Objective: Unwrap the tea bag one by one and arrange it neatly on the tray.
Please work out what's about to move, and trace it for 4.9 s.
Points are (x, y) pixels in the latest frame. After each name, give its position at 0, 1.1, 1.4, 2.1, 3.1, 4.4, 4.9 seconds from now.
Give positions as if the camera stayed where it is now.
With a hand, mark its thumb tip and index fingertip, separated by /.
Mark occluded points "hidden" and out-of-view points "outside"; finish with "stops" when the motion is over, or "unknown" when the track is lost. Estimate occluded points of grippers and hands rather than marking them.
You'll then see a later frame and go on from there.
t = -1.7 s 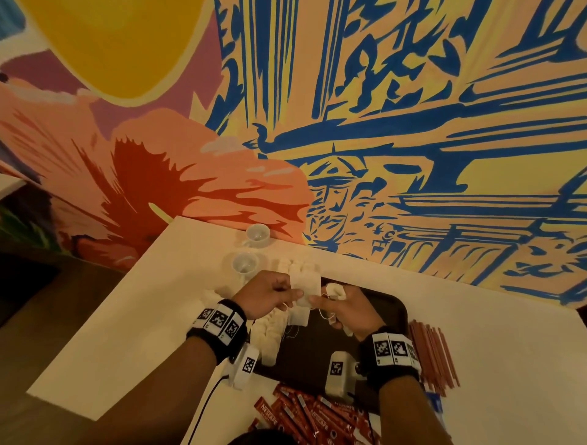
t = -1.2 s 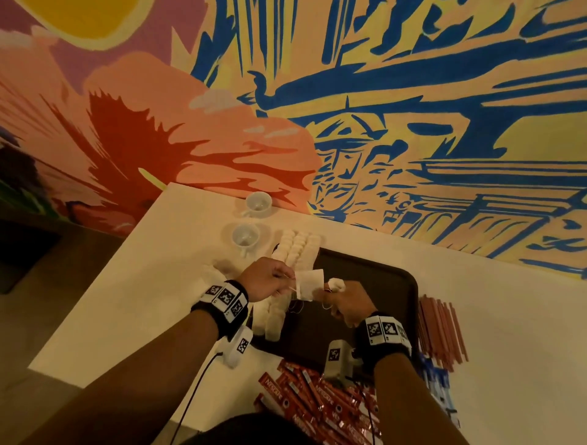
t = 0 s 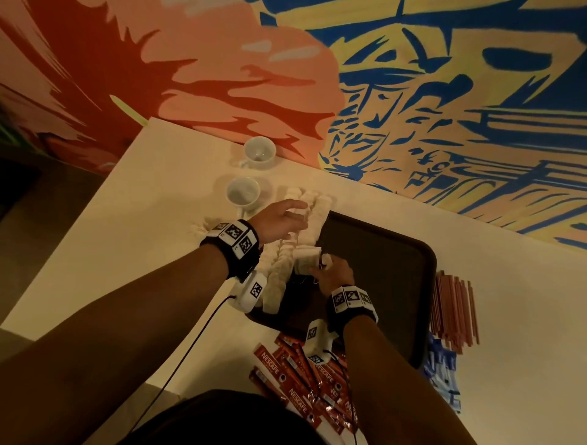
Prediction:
white tea bag: hidden hidden hidden (339, 305) (349, 363) (307, 266) (307, 266)
small bunch of white tea bags: (327, 261) (328, 262) (348, 270) (367, 312) (406, 358) (323, 269) (332, 269)
left hand: (305, 223)/(308, 209) (295, 242)/(293, 246) (298, 240)/(297, 232) (335, 304)/(326, 298) (339, 323)/(345, 318) (270, 262)/(268, 266) (306, 300)/(307, 299)
right hand: (310, 269)/(317, 262) (317, 256)/(316, 270) (334, 253)/(330, 267) (344, 311)/(334, 283) (362, 369)/(379, 375) (317, 276)/(317, 278) (315, 278)/(319, 275)

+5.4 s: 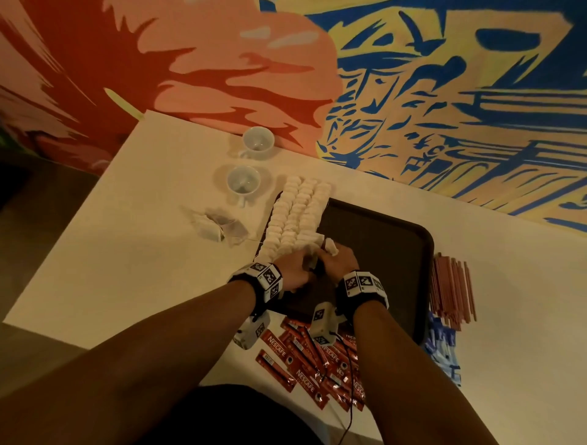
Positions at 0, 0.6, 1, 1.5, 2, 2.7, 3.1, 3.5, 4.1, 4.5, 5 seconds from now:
white tea bag: hidden hidden (390, 252) (421, 276) (462, 314) (423, 301) (362, 279) (309, 233) (312, 256) (310, 260) (308, 262)
white tea bag: hidden hidden hidden (467, 276) (468, 290) (469, 311) (419, 287) (380, 287) (364, 272) (360, 277) (362, 281)
small bunch of white tea bags: (330, 246) (353, 251) (397, 237) hidden hidden hidden hidden hidden hidden hidden hidden
left hand: (313, 274)/(318, 257) (325, 245)/(329, 240) (402, 283)/(386, 263) (417, 276)/(404, 275) (454, 306)/(449, 295) (432, 288)/(394, 313) (369, 264)/(362, 266) (315, 231)/(307, 225) (311, 251)/(317, 249) (310, 254)/(315, 251) (311, 239)/(317, 233)
right hand: (315, 249)/(317, 250) (354, 226)/(336, 234) (408, 232)/(377, 218) (475, 254)/(438, 255) (485, 325)/(445, 322) (435, 308)/(444, 304) (398, 300)/(391, 283) (376, 280)/(356, 273) (371, 285)/(365, 271) (365, 290)/(367, 271) (371, 297)/(373, 278)

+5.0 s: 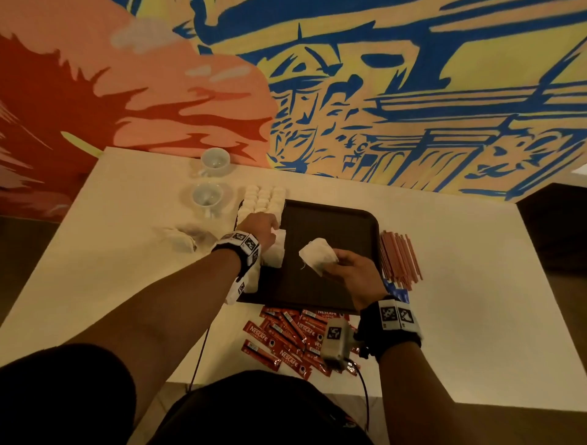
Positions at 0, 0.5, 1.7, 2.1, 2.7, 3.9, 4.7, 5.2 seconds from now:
white tea bag: (274, 254) (281, 267) (281, 267) hidden hidden hidden hidden hidden
white tea bag: (317, 255) (326, 256) (321, 254) (287, 250) (273, 254) hidden hidden hidden
large bunch of white tea bags: (189, 239) (189, 239) (189, 239) (189, 239) (189, 239) (191, 239) (182, 238) (265, 253)
left hand: (273, 234)/(277, 228) (321, 230)/(322, 239) (280, 241)/(282, 235) (289, 246)/(289, 246) (276, 253)/(274, 252) (179, 244)/(186, 229) (178, 238)/(176, 237) (261, 249)/(257, 248)
right hand: (326, 266)/(326, 252) (335, 262)/(336, 255) (330, 270)/(325, 243) (300, 257)/(298, 243) (292, 268)/(292, 263) (190, 253)/(209, 235) (219, 228)/(221, 230) (269, 216)/(249, 229)

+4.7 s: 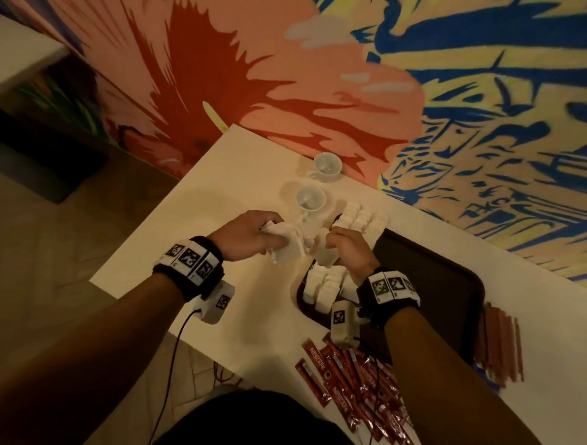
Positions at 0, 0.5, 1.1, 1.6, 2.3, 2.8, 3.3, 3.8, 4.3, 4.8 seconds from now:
large bunch of white tea bags: (288, 240) (382, 298) (500, 375) (568, 402) outside outside (551, 382) (514, 349) (485, 327) (478, 333)
white tea bag: hidden hidden hidden (527, 376) (506, 366) (479, 332) (510, 347) (467, 321) (413, 272) (364, 291)
left hand: (286, 240)/(283, 238) (382, 294)/(374, 288) (506, 328)/(507, 311) (513, 367)/(510, 355) (493, 358)/(491, 352) (473, 338)/(465, 321) (504, 351)/(490, 333) (460, 295)/(455, 281) (419, 268)/(410, 265) (364, 292)/(362, 287)
right hand: (324, 242)/(328, 246) (402, 261)/(367, 261) (495, 363)/(459, 341) (538, 390)/(520, 339) outside/(559, 337) outside (522, 364)/(508, 335) (482, 334)/(476, 318) (478, 304)/(452, 309) (476, 309)/(446, 311)

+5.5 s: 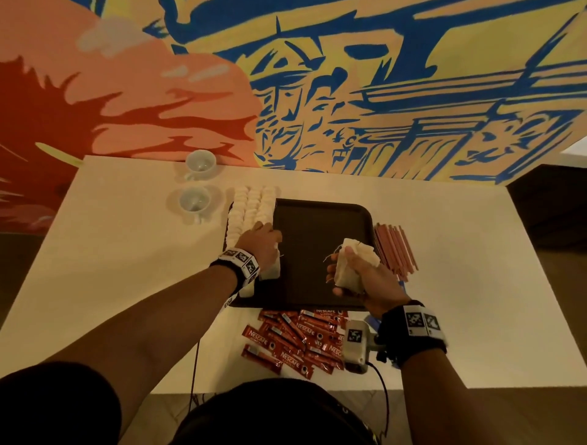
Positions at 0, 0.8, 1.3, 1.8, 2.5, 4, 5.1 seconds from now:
large bunch of white tea bags: (354, 264) (361, 265) (363, 254) (368, 242) (404, 268) (398, 277) (392, 262)
white tea bag: hidden hidden hidden (345, 249) (368, 269) (357, 267) (359, 242)
left hand: (276, 249)/(280, 240) (271, 274)/(284, 263) (294, 258)/(300, 237) (328, 239)/(327, 234) (356, 270)/(343, 260) (355, 264)/(348, 272) (324, 261)/(324, 245)
right hand: (347, 246)/(333, 258) (355, 248)/(339, 257) (359, 255)/(341, 243) (349, 246)/(346, 229) (375, 277)/(368, 247) (377, 266)/(367, 263) (370, 255)/(361, 248)

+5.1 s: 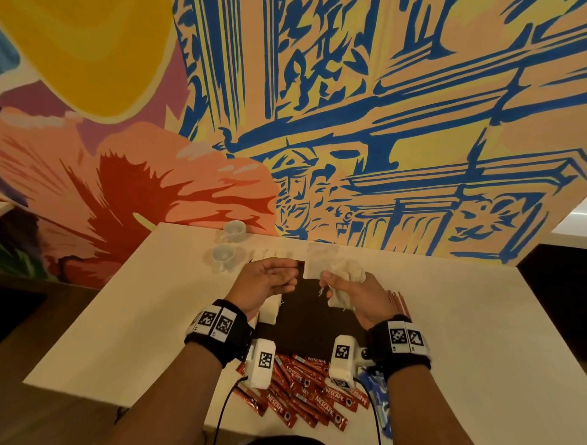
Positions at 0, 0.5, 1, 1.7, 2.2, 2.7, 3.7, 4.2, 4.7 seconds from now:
large bunch of white tea bags: (345, 282) (316, 281) (316, 265) (326, 308) (326, 307) (323, 297) (328, 295) (339, 301) (331, 283)
white tea bag: (317, 262) (286, 274) (281, 284) (268, 289) (269, 312) (270, 317) stops
white tea bag: hidden hidden hidden hidden hidden hidden (298, 294) (299, 281) (311, 294)
left hand: (292, 274)/(295, 265) (288, 268)/(290, 267) (284, 279)/(282, 286) (270, 288)/(257, 292) (270, 302)/(276, 305) (262, 298)/(268, 297) (294, 282)/(293, 285) (295, 278)/(298, 279) (301, 299)/(308, 291)
right hand: (325, 272)/(323, 270) (296, 278)/(298, 283) (301, 253)/(301, 261) (319, 314)/(315, 305) (317, 304)/(317, 302) (316, 300)/(315, 291) (305, 303)/(305, 288) (322, 292)/(317, 299) (315, 281)/(306, 284)

